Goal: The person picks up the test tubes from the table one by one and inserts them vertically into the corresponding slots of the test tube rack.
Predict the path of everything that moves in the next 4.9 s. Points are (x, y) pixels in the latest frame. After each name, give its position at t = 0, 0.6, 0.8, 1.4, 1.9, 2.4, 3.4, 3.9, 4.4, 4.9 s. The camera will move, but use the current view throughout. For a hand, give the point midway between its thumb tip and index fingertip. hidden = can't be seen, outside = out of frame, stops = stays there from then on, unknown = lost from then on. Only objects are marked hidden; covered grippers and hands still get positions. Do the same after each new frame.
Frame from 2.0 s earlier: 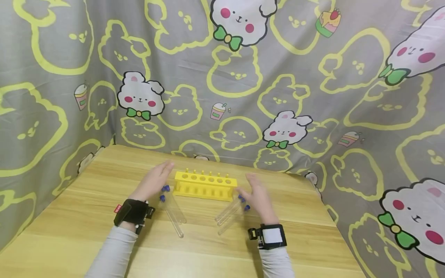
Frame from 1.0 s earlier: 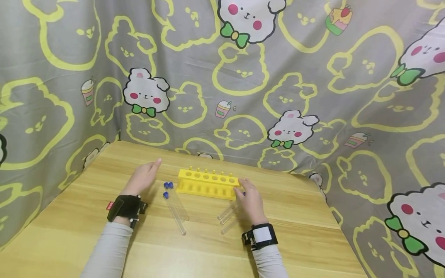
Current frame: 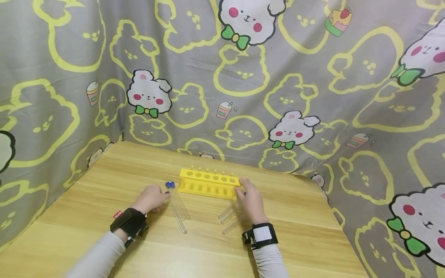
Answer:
clear test tube with blue cap: (177, 214) (176, 213) (175, 214) (164, 212) (161, 197) (167, 180) (188, 159) (190, 166) (189, 172) (189, 173)
left hand: (171, 200) (171, 202) (170, 202) (170, 198) (168, 183) (175, 166) (194, 147) (196, 154) (195, 161) (195, 162)

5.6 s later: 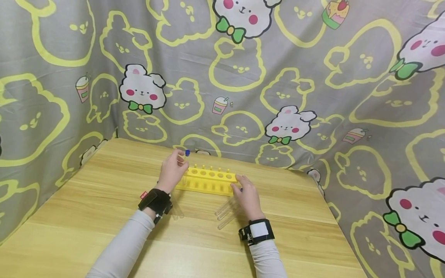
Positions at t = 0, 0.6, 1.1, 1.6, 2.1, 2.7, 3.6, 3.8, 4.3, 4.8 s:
clear test tube with blue cap: (172, 208) (172, 208) (172, 208) (168, 202) (168, 202) (160, 199) (170, 165) (185, 158) (199, 159) (197, 164)
left hand: (190, 158) (167, 159) (161, 189) (165, 191) (168, 189) (165, 185) (179, 149) (192, 144) (207, 147) (203, 153)

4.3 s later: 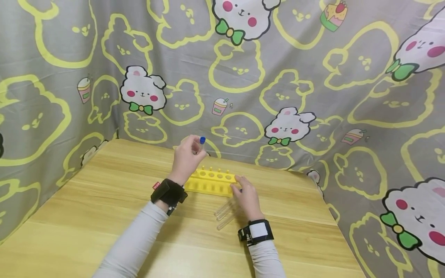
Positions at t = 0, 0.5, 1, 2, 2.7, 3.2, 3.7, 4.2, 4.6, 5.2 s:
clear test tube with blue cap: (197, 158) (196, 164) (194, 169) stops
clear test tube with blue cap: (174, 200) (174, 200) (174, 200) (174, 200) (174, 200) (174, 200) (174, 200) (173, 200) (168, 200) (162, 187)
left hand: (207, 147) (202, 153) (200, 159) (200, 163) (187, 163) (171, 182) (170, 190) (172, 191) (174, 188) (166, 172)

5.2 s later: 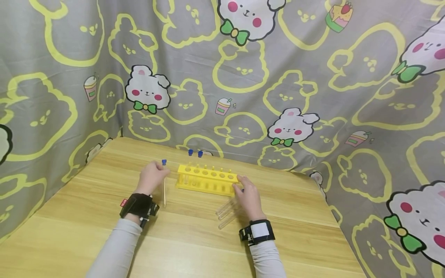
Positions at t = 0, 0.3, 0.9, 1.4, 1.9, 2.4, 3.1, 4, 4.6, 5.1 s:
clear test tube with blue cap: (165, 185) (161, 176) (184, 161) (202, 161) (206, 165) (207, 169) stops
left hand: (169, 171) (168, 162) (192, 149) (208, 151) (212, 156) (213, 159) (213, 164) (204, 159) (181, 155) (185, 166)

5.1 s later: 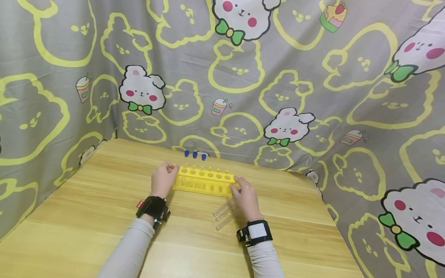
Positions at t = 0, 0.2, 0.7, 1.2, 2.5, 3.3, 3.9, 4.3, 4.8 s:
clear test tube with blue cap: (230, 217) (230, 217) (230, 217) (230, 217) (237, 222) (251, 204) (254, 176) (244, 164) (225, 161)
right hand: (236, 182) (236, 182) (244, 177) (258, 191) (247, 211) (262, 188) (259, 157) (247, 146) (230, 147)

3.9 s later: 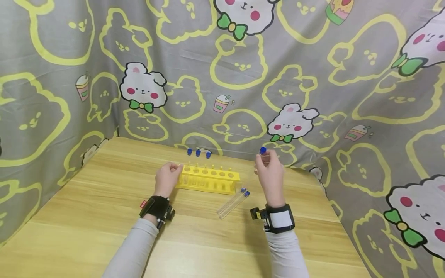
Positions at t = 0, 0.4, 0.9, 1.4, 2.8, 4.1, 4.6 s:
clear test tube with blue cap: (259, 175) (248, 163) (229, 160) (217, 167) (214, 172) stops
right hand: (263, 155) (251, 144) (233, 145) (224, 153) (219, 161) (249, 193) (250, 197)

